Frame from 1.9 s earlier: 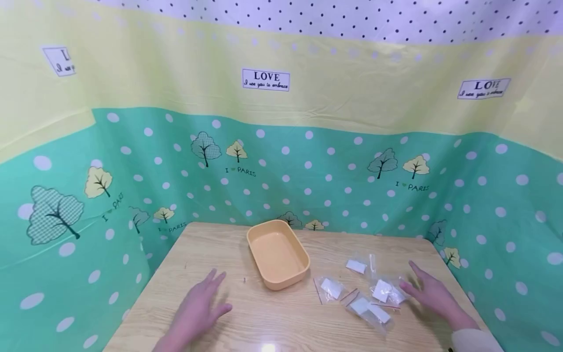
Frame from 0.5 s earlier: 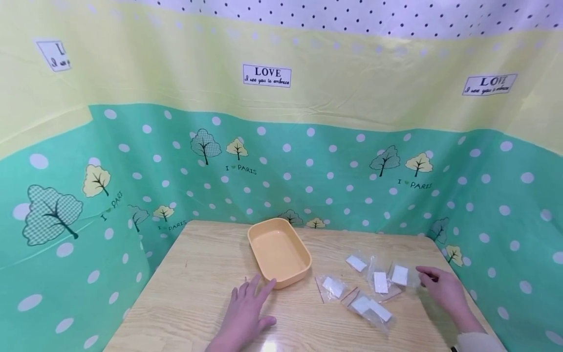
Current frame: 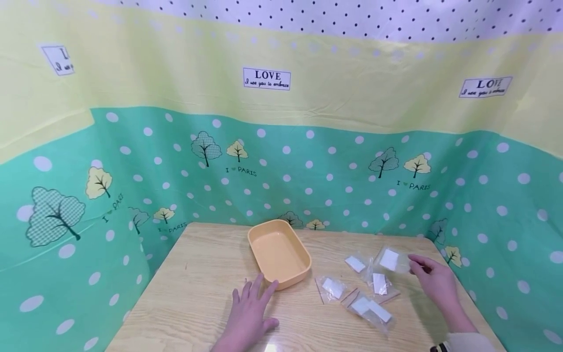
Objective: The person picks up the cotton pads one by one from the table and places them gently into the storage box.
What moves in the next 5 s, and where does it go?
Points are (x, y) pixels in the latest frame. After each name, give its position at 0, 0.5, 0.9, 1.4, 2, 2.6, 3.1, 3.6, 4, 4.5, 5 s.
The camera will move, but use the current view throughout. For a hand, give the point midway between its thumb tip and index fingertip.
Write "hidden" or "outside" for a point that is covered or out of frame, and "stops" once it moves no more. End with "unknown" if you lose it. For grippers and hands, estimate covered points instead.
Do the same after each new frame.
cotton pad in clear bag: (390, 259) (356, 249) (318, 249) (295, 257) (293, 264) stops
right hand: (411, 261) (374, 251) (334, 247) (305, 258) (299, 265) (299, 266) (300, 267) (320, 270) (326, 289) (340, 290) (340, 291)

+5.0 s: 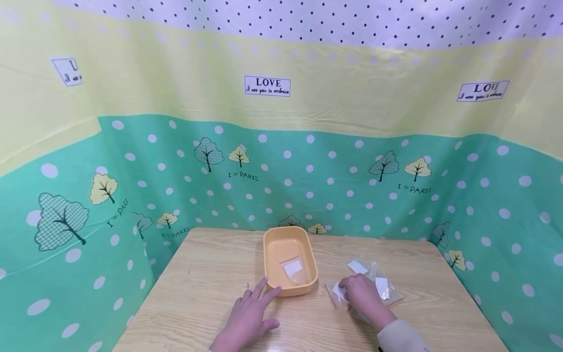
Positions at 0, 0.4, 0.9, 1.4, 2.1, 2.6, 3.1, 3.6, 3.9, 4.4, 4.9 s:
cotton pad in clear bag: (339, 291) (340, 292) (341, 275) (338, 252) (316, 250) (294, 266) stops
left hand: (277, 309) (277, 310) (274, 320) stops
right hand: (342, 295) (342, 293) (346, 277) (341, 254) (317, 255) (307, 261) (304, 271) (302, 275) stops

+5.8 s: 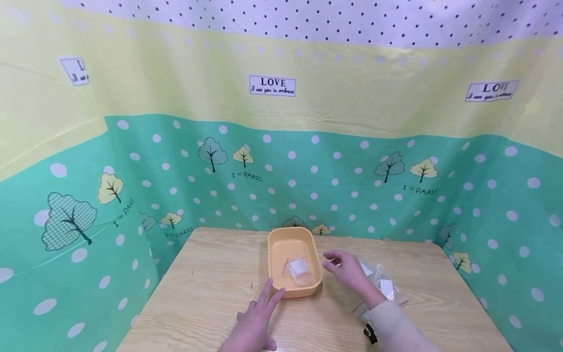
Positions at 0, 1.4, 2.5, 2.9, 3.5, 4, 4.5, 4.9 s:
cotton pad in clear bag: (366, 269) (360, 266) (354, 266) (353, 266) (353, 266) (349, 267) (346, 271) (344, 266)
right hand: (322, 261) (358, 271) (348, 270) (348, 271) (347, 272) (344, 273) (347, 275) (343, 268)

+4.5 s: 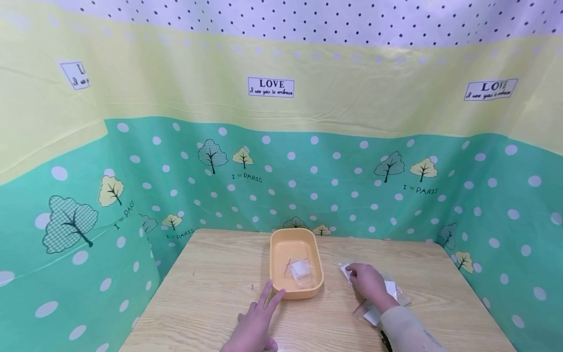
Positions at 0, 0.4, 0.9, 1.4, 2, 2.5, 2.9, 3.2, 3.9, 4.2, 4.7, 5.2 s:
cotton pad in clear bag: (347, 272) (344, 266) (326, 260) (307, 263) (288, 269) stops
right hand: (347, 276) (344, 268) (325, 264) (307, 270) (286, 276) (284, 272) (285, 272) (285, 273) (285, 273) (293, 275) (336, 277) (385, 289)

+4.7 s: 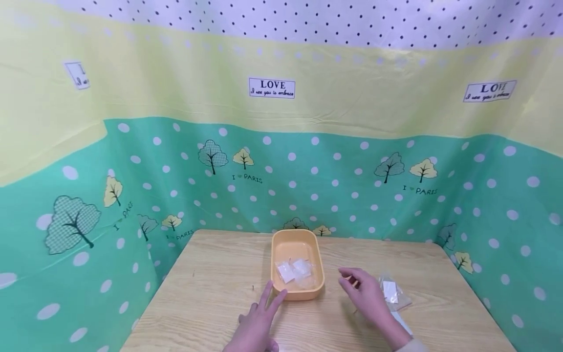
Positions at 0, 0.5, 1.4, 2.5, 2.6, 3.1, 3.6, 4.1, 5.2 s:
cotton pad in clear bag: (391, 291) (391, 291) (391, 291) (388, 292) (388, 291) (390, 289) (395, 293) (384, 284) (316, 250)
right hand: (337, 278) (386, 290) (406, 307) (386, 315) (387, 315) (386, 315) (392, 311) (390, 290) (318, 256)

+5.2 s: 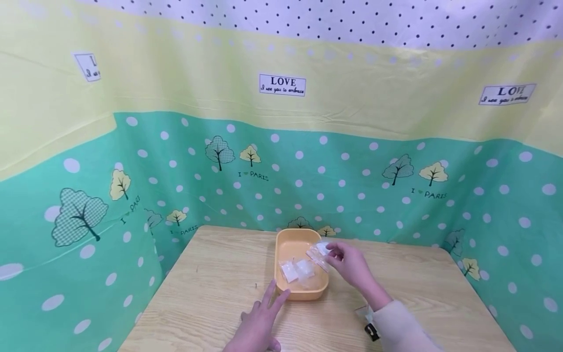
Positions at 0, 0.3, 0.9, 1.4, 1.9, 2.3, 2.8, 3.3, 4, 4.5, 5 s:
cotton pad in clear bag: (322, 250) (311, 247) (298, 248) stops
cotton pad in clear bag: (402, 327) (402, 327) (402, 327) (402, 327) (402, 327) (389, 316) (385, 316) (386, 312) (385, 280) (356, 263) (334, 261)
right hand: (324, 256) (313, 253) (310, 250) (323, 262) (374, 303) (376, 315) (378, 318) (384, 319) (380, 275) (352, 260) (331, 260)

